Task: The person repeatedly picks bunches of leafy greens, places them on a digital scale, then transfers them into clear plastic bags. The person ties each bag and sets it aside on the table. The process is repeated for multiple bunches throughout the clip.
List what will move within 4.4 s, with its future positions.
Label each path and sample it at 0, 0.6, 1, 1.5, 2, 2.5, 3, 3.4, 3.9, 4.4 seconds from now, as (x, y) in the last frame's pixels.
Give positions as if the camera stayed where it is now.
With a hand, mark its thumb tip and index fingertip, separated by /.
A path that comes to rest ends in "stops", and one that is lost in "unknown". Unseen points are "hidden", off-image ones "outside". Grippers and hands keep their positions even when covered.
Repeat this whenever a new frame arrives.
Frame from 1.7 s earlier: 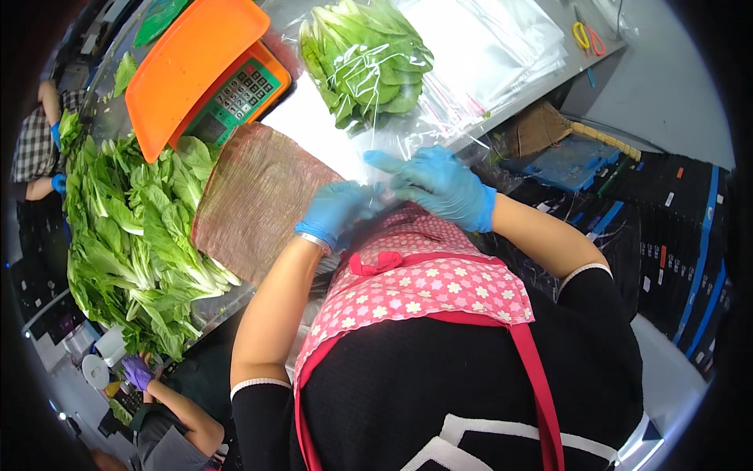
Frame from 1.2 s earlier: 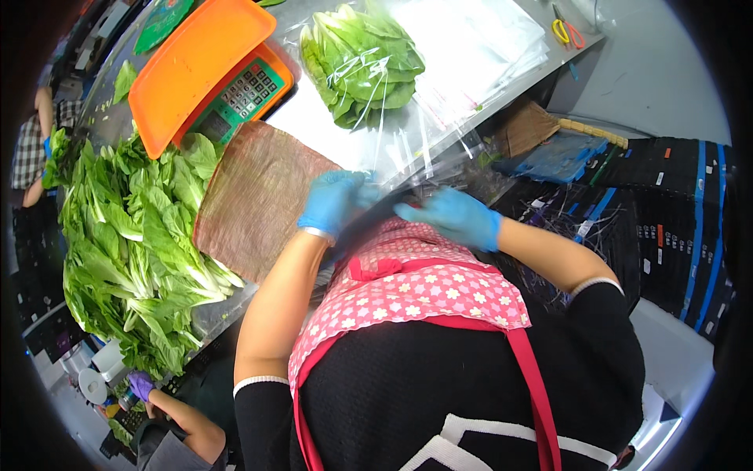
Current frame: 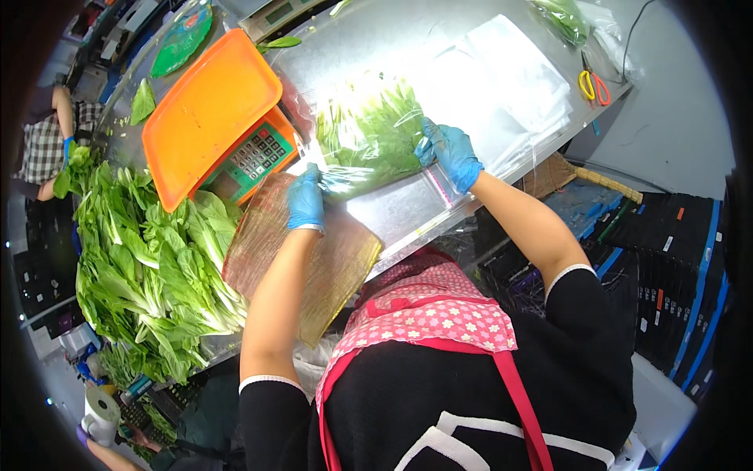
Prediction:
clear bag of leafy greens: (369, 135) (359, 136) (362, 120) (399, 76) (412, 145) outside outside hidden hidden hidden
reddish-brown woven mat: (306, 259) (306, 259) (306, 259) (306, 259) (301, 247) (298, 247) (350, 205) (341, 206) (329, 215) (329, 215)
left hand: (313, 162)/(329, 175) (318, 161)/(311, 160) (348, 152)/(320, 127) (276, 168)/(281, 159) (331, 238)/(316, 209) (332, 245)/(315, 214) (395, 191)/(391, 163) (230, 326)/(224, 323) (213, 308)/(220, 300) (218, 302)/(224, 294)
right hand: (426, 123)/(424, 145) (337, 120)/(323, 82) (373, 129)/(363, 86) (434, 69)/(429, 49) (449, 127)/(445, 120) outside (355, 151)/(328, 138) (307, 230)/(291, 224) (234, 261)/(219, 225) (235, 262)/(241, 250)

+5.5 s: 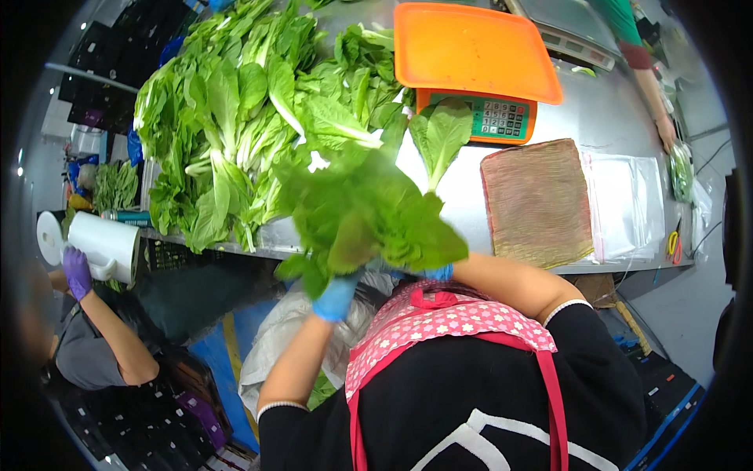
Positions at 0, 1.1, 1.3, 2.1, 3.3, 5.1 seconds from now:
large bunch of leafy greens: (367, 218) (463, 35) stops
small bunch of leafy greens: hidden (402, 155) (404, 153) (351, 200) (307, 35) (468, 27)
left hand: (362, 266)/(355, 241) (342, 127)/(323, 116) (389, 214)/(354, 194) (367, 232)/(370, 228) (347, 80)/(321, 60) (379, 128)/(380, 124)
right hand: (389, 253)/(370, 227) (519, 101)/(524, 88) (431, 179)/(467, 144) (376, 236)/(382, 195) (375, 108)/(393, 49) (492, 143)/(489, 129)

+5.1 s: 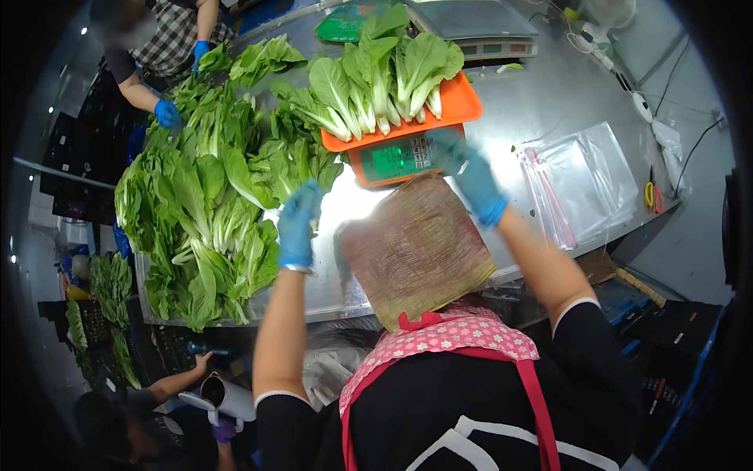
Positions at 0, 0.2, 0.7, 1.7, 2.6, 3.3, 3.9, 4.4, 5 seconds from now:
large bunch of leafy greens: (376, 85) (379, 86) (376, 70) (362, 88) (215, 66) (428, 269) (439, 258) (448, 261) (430, 255)
left hand: (322, 195)/(325, 190) (333, 108)/(329, 129) (367, 74)/(373, 86) (363, 129)/(363, 114) (286, 113)/(286, 82) (474, 249)/(460, 242) (487, 315)/(489, 322) (466, 210)/(460, 204) (492, 322)/(492, 302)
right hand: (424, 180)/(421, 167) (424, 75)/(429, 92) (371, 73)/(376, 95) (389, 111)/(376, 80) (307, 105)/(275, 79) (473, 248)/(437, 243) (461, 251)/(443, 226) (457, 269)/(443, 245) (453, 246)/(435, 222)

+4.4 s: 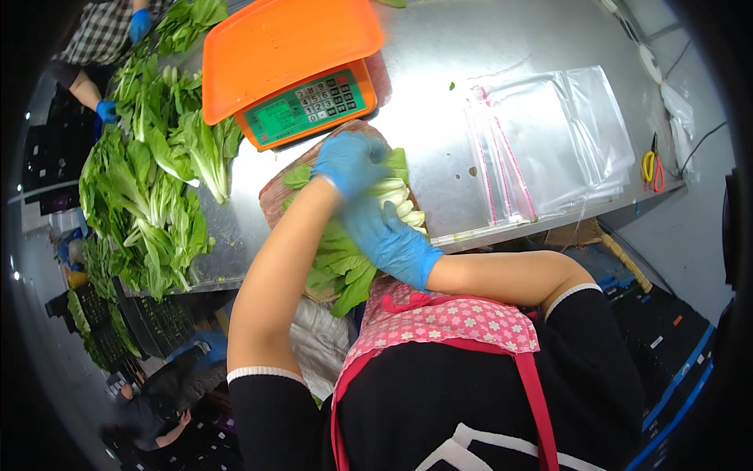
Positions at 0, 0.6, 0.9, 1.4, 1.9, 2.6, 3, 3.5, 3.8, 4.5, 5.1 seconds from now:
reddish-brown woven mat: (341, 210) (341, 210) (338, 208) (337, 198) (340, 213) (330, 224) (342, 226) (312, 219) (319, 218) (332, 210) (341, 205)
large bunch of leafy greens: (353, 230) (332, 222) (326, 210) (342, 199) (332, 208) (336, 228) (365, 217) (323, 209) (334, 218) (356, 205) (349, 177)
clear plastic bag: hidden hidden hidden hidden hidden (556, 152) (545, 145) (458, 186) (391, 187) (392, 210) (390, 173)
left hand: (381, 167)/(375, 159) (401, 307)/(399, 285) (374, 264)/(377, 247) (367, 256)/(357, 251) (357, 246)/(354, 232) (370, 249)/(353, 178) (361, 244)/(350, 180) (319, 239)/(304, 178) (333, 229)/(341, 185) (358, 221)/(367, 168) (343, 177)/(348, 173)
right hand: (368, 238)/(345, 211) (364, 210)/(338, 183) (366, 210)/(343, 181) (352, 123)/(351, 122) (347, 176)/(346, 170) (354, 208)/(358, 202) (532, 136)/(531, 133) (430, 169)/(431, 157) (393, 191)/(397, 173) (419, 164)/(410, 144) (391, 207)/(438, 168)

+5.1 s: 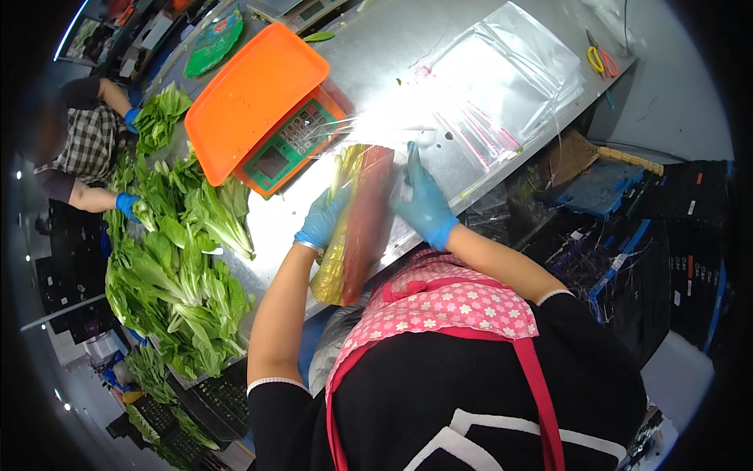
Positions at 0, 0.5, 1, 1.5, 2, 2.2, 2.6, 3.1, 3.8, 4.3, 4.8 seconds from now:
reddish-brown woven mat: (355, 221) (347, 217) (344, 228) (354, 222) (368, 190) (376, 180) (365, 174) (353, 147) (376, 152) (60, 153) (305, 256)
large bunch of leafy greens: (351, 188) (352, 178) (362, 176) (372, 173) (382, 148) (396, 138) (382, 143) (400, 170) (390, 152) (383, 141) (367, 139)
clear plastic bag: (379, 159) (354, 166) (359, 181) (367, 200) (375, 190) (396, 174) (380, 199) (445, 181) (606, 140) (385, 150) (349, 130)
left hand: (345, 189)/(349, 187) (358, 189)/(341, 167) (368, 206)/(357, 192) (368, 193)/(357, 169) (372, 168)/(364, 134) (389, 161)/(382, 130) (387, 147)/(375, 122) (382, 113)/(376, 83) (333, 108)/(334, 86) (63, 357)/(50, 336) (250, 193)/(220, 138)
right hand: (396, 197)/(419, 147) (386, 197)/(399, 154) (329, 191)/(326, 185) (319, 255)/(310, 240) (381, 266)/(383, 223) (376, 236)/(380, 184) (336, 267)/(308, 249) outside (398, 101)/(354, 63) (447, 47)/(424, 33) (431, 45)/(429, 29)

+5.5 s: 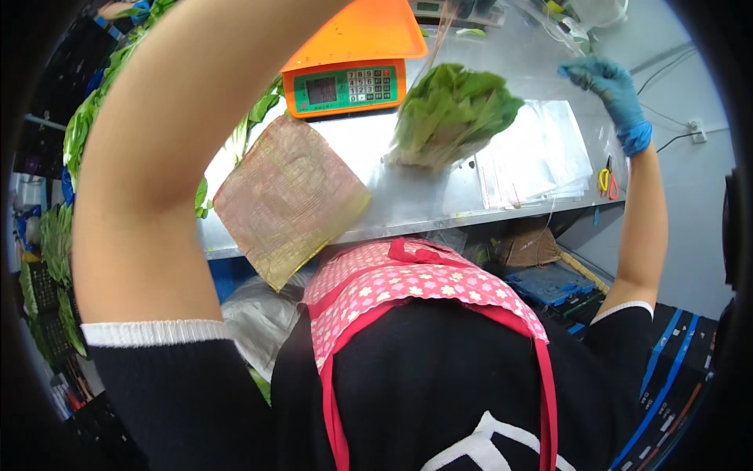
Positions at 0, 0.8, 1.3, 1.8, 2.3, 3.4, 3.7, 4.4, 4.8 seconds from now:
large bunch of leafy greens: (453, 115) (458, 150) (453, 149) (448, 142) (462, 147) (452, 145) (445, 154) (438, 157) (430, 149)
clear plastic bag: (465, 94) (456, 176) (449, 183) (446, 173) (455, 182) (448, 176) (447, 160) (438, 157) (430, 149)
left hand: outside/(470, 9) (408, 258)/(413, 239) (409, 191)/(410, 192) (397, 209)/(399, 208) (395, 230)/(396, 237) (392, 200)/(421, 191) (395, 143)/(401, 171) (391, 145)/(384, 161) (396, 143)/(392, 144)
right hand: (579, 74)/(570, 65) (484, 270)/(488, 263) (500, 109)/(502, 114) (522, 109)/(526, 96) (394, 252)/(396, 214) (484, 211)/(474, 197) (494, 188)/(482, 193) (432, 132)/(439, 92) (447, 155)/(462, 106)

